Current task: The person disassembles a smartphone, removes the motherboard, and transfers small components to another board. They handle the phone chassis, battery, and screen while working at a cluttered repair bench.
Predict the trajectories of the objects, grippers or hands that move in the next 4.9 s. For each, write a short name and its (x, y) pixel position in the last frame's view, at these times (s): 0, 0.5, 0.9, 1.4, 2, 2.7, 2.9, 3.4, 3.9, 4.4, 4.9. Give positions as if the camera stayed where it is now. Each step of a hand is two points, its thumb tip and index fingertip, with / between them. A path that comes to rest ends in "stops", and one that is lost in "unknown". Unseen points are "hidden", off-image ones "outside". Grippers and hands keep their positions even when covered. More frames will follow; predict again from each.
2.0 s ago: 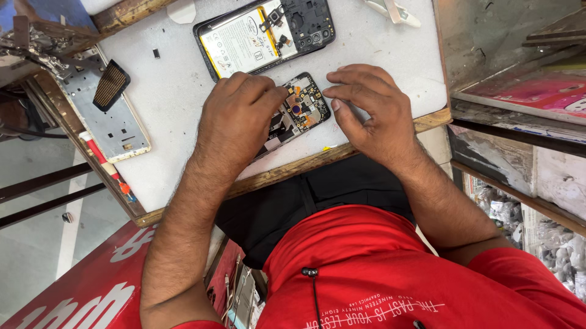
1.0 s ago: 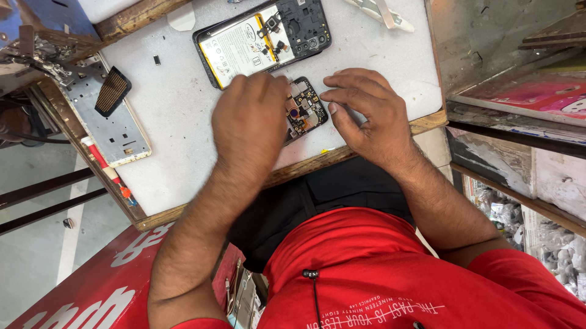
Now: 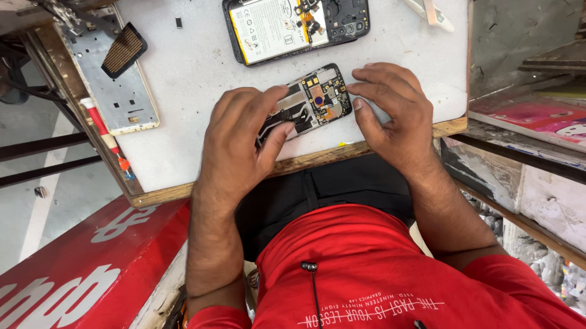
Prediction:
phone chassis with screen and flex cables: (298, 108) (285, 114) (287, 113) (276, 136) (286, 118) (286, 114) (289, 111) (295, 116) (293, 118) (288, 124) (284, 131)
phone motherboard with copper shields: (327, 94) (319, 91) (314, 61) (258, 120) (262, 119) (250, 113) (251, 110) (271, 120) (264, 122) (263, 119) (255, 110)
small component with round purple top: (319, 101) (312, 98) (292, 110) (266, 124) (273, 120) (274, 121) (275, 121) (276, 122) (272, 120) (274, 124) (261, 128)
black plastic speaker cover: hidden hidden (290, 160) (343, 127) (346, 86) (344, 85) (346, 84) (349, 81) (348, 84) (342, 87) (344, 93)
left hand: (295, 127)/(285, 85) (290, 148)/(270, 108) (320, 155)/(267, 140) (252, 146)/(236, 130) (281, 154)/(267, 142) (282, 125)/(248, 94) (284, 124)/(247, 93) (263, 118)/(254, 97) (251, 103)/(250, 86) (267, 127)/(231, 84) (256, 116)/(233, 81)
right hand: (357, 98)/(352, 87) (366, 99)/(360, 85) (317, 102)/(343, 14) (271, 103)/(244, 91) (310, 143)/(294, 126) (309, 137)/(303, 126) (310, 136)/(306, 125) (310, 135)/(307, 127) (310, 138)/(308, 127) (307, 118)/(291, 103) (280, 107)/(270, 89)

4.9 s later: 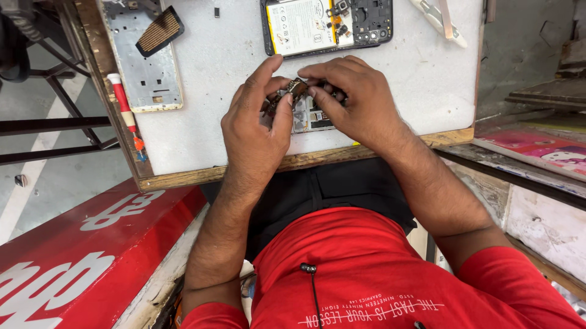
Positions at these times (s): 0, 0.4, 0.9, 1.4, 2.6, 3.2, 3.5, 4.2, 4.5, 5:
phone chassis with screen and flex cables: (316, 113) (319, 107) (327, 100) (326, 102) (299, 98) (298, 100) (297, 99) (295, 111) stops
phone motherboard with copper shields: (286, 94) (288, 83) (257, 109) (250, 110) (264, 110) stops
small component with round purple top: (285, 113) (275, 115) (261, 116) (259, 117) (268, 116) (269, 115) (266, 113) (269, 113) (268, 114) (267, 118)
black plastic speaker cover: (376, 84) (377, 89) (378, 95) (376, 98) (345, 109) (342, 111) (342, 111) (354, 63) hidden hidden
left hand: (287, 98)/(275, 60) (289, 88)/(281, 56) (243, 108)/(219, 81) (236, 109)/(212, 89) (242, 107)/(221, 80) (244, 108)/(223, 81) (242, 107)/(223, 80) (243, 105)/(224, 78) (243, 107)/(223, 80) (242, 110)/(221, 85)
right hand: (311, 93)/(306, 73) (321, 82)/(322, 73) (415, 60)/(403, 48) (378, 130)/(374, 79) (369, 110)/(349, 100) (360, 93)/(341, 97) (364, 91)/(341, 96) (367, 49)/(355, 46) outside (280, 107)/(269, 80)

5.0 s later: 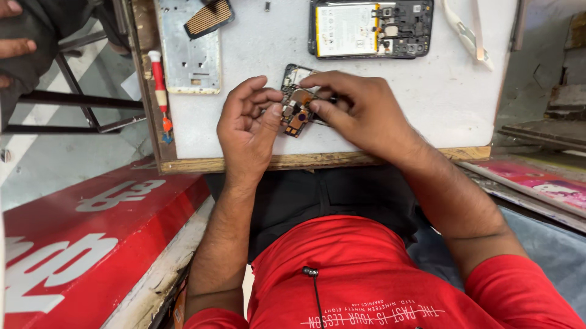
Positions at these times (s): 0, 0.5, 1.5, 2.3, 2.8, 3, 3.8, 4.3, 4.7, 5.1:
phone chassis with screen and flex cables: (307, 78) (307, 78) (307, 78) (307, 78) (307, 78) (307, 78) (307, 78) (351, 99) (342, 106) (343, 101)
phone motherboard with copper shields: (297, 109) (306, 84) (311, 74) (313, 76) (312, 81) (326, 76) (412, 82) (334, 108) (305, 111) (298, 99)
small component with round purple top: (301, 117) hidden hidden hidden (387, 23) stops
left hand: (279, 107)/(263, 80) (310, 111)/(298, 90) (324, 91)/(319, 76) (309, 88)/(308, 76) (276, 109)/(277, 87) (294, 113)/(294, 90) (367, 47)/(368, 20) (313, 116)/(311, 90) (287, 120)/(282, 98) (281, 112)/(274, 95)
right hand: (317, 108)/(311, 81) (331, 94)/(334, 63) (333, 95)/(330, 71) (335, 90)/(331, 72) (344, 88)/(339, 73) (363, 85)/(359, 70) (440, 97)/(441, 85) (402, 113)/(397, 101) (388, 111)/(380, 99) (382, 108)/(372, 97)

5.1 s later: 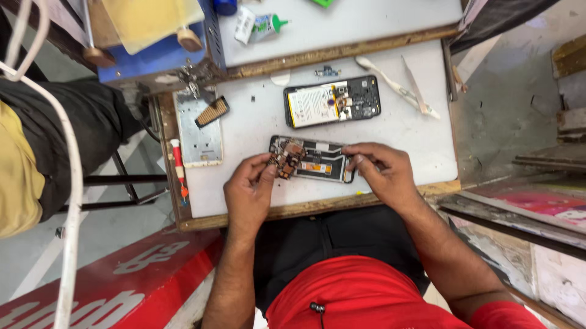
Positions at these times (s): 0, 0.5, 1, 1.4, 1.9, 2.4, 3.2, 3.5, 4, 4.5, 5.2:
phone chassis with screen and flex cables: (313, 160) (308, 147) (308, 147) (308, 147) (311, 152) (305, 156) (335, 136) (342, 127) (337, 129) stops
phone motherboard with copper shields: (287, 157) (311, 156) (324, 158) (323, 161) (270, 149) (262, 146) (258, 150) (279, 152) (301, 154) (340, 158) (366, 138)
left hand: (274, 169)/(268, 156) (294, 164)/(291, 154) (310, 174)/(307, 162) (308, 177)/(312, 167) (259, 161)/(252, 155) (251, 157)/(248, 153) (247, 162)/(242, 159) (267, 164)/(261, 157) (287, 164)/(280, 153) (330, 156)/(325, 145) (356, 122)/(354, 110)
right hand: (358, 160)/(348, 152) (346, 163)/(343, 144) (338, 161)/(340, 160) (336, 164)/(339, 164) (336, 176)/(336, 140) (327, 188)/(321, 149) (363, 134)/(357, 122) (363, 136)/(359, 119) (351, 139)/(349, 122) (353, 159)/(352, 151) (378, 142)/(378, 136)

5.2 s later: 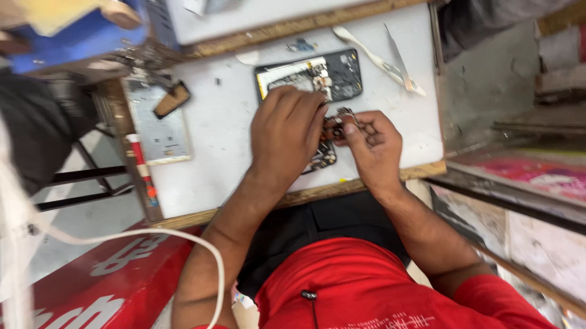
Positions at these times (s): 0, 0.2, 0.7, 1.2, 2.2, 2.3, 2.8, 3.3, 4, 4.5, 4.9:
phone chassis with screen and flex cables: (320, 155) (320, 155) (320, 155) (320, 155) (320, 155) (320, 155) (320, 155) (320, 155) (306, 131) (305, 143) (307, 154)
phone motherboard with copper shields: (339, 126) (371, 120) (345, 122) (331, 134) (330, 146) (331, 147) (342, 130) (350, 89) (349, 94) stops
left hand: (324, 112)/(320, 100) (371, 75)/(371, 68) (308, 87)/(307, 79) (48, 215)/(37, 209) (313, 152)/(306, 134) (319, 153)/(314, 138) (291, 145)/(287, 134) (277, 147)/(274, 135) (301, 142)/(285, 111) (292, 157)/(275, 130) (293, 169)/(280, 142)
right hand: (352, 129)/(351, 123) (385, 118)/(382, 113) (361, 120)/(358, 109) (344, 126)/(341, 115) (348, 142)/(345, 129) (346, 144)/(342, 132) (358, 131)/(357, 110) (375, 98)/(382, 66) (332, 168)/(329, 152) (335, 155)/(332, 128) (335, 152)/(332, 150)

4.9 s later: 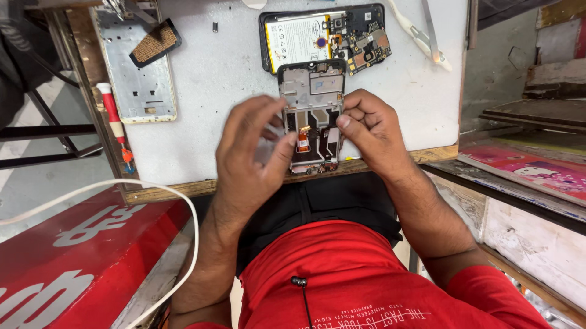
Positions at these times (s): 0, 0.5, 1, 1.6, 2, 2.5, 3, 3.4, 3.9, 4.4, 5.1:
phone chassis with screen and flex cables: (312, 117) (316, 133) (319, 135) (289, 119) (286, 116) (290, 116) (294, 116) (294, 118) (319, 117) (344, 130) (339, 98)
left hand: (295, 134)/(284, 99) (320, 101)/(322, 70) (313, 102)/(314, 73) (245, 121)/(235, 90) (255, 130)/(239, 107) (264, 144)/(258, 130) (291, 135)/(280, 125) (294, 139)/(292, 138) (295, 153)/(280, 99) (336, 171)/(336, 85) (317, 133)/(329, 80)
right hand: (340, 118)/(336, 116) (337, 123)/(335, 120) (341, 120)/(329, 120) (356, 114)/(357, 94) (325, 156)/(328, 103) (331, 152)/(339, 110) (332, 152)/(339, 118) (331, 157)/(337, 116) (359, 157)/(378, 113) (350, 176)/(390, 129) (310, 136)/(347, 104)

